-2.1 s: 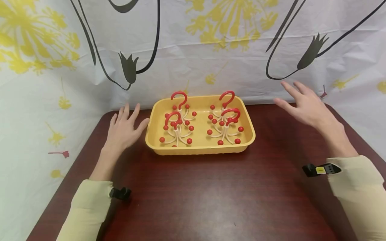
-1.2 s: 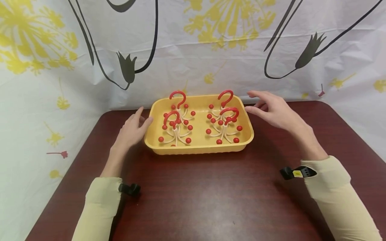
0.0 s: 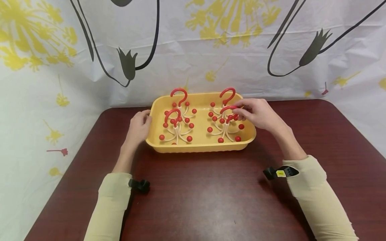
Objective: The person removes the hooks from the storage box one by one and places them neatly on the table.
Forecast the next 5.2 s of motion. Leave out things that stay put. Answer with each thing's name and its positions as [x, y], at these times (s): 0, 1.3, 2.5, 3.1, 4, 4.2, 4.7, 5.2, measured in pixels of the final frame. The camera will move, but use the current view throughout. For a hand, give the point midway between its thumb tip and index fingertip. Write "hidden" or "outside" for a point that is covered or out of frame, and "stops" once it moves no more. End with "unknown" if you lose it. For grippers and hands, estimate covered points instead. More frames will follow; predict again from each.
red and cream multi-prong hook: [226, 125] [236, 114] [263, 106] [270, 104] stops
right hand: [236, 112] [248, 96] [282, 86] [288, 85] [286, 90] [286, 90] [288, 86] [280, 84]

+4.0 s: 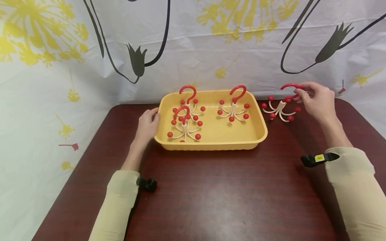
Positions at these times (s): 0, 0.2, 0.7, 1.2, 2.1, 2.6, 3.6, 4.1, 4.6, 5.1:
red and cream multi-prong hook: [233, 104] [233, 104] [233, 104] [233, 104] [233, 104] [233, 104] [232, 108] [232, 106] [241, 100] [251, 97]
right hand: [300, 89] [301, 88] [304, 84] [295, 82] [259, 87] [249, 88] [242, 96] [244, 94] [254, 86] [267, 81]

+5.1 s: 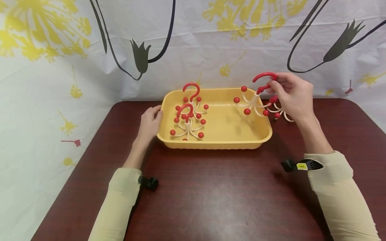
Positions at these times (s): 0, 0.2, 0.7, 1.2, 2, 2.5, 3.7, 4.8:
red and cream multi-prong hook: [256, 96] [262, 95] [281, 98] [299, 100] [325, 102] [332, 102] [326, 108] [326, 109]
right hand: [274, 80] [281, 79] [300, 80] [319, 81] [350, 83] [357, 83] [348, 92] [356, 90]

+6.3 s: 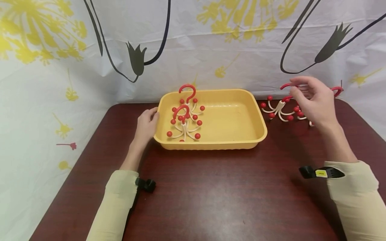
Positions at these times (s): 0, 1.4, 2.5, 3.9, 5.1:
red and cream multi-prong hook: [184, 124] [184, 124] [184, 124] [184, 125] [192, 117]
right hand: [295, 85] [227, 102] [194, 109] [187, 115] [196, 102]

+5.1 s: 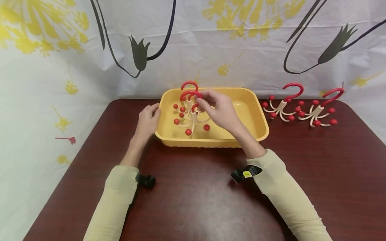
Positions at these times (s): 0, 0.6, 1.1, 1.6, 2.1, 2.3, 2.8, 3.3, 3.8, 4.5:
red and cream multi-prong hook: [194, 114] [208, 110] [226, 109] [249, 106] [275, 106] [286, 106] [313, 111] [333, 117] [343, 124] [341, 131]
right hand: [199, 100] [216, 96] [235, 93] [262, 88] [292, 88] [305, 88] [332, 91] [358, 97] [370, 105] [365, 117]

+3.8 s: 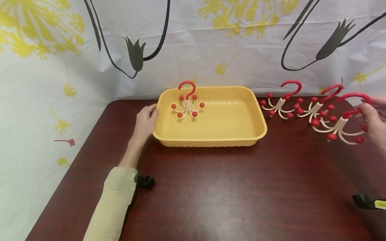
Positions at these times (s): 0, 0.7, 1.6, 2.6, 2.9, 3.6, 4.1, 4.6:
red and cream multi-prong hook: [341, 121] [339, 129] stops
right hand: [368, 102] [364, 114] [368, 115] [374, 102] [369, 98] [325, 95] [296, 93] [275, 92]

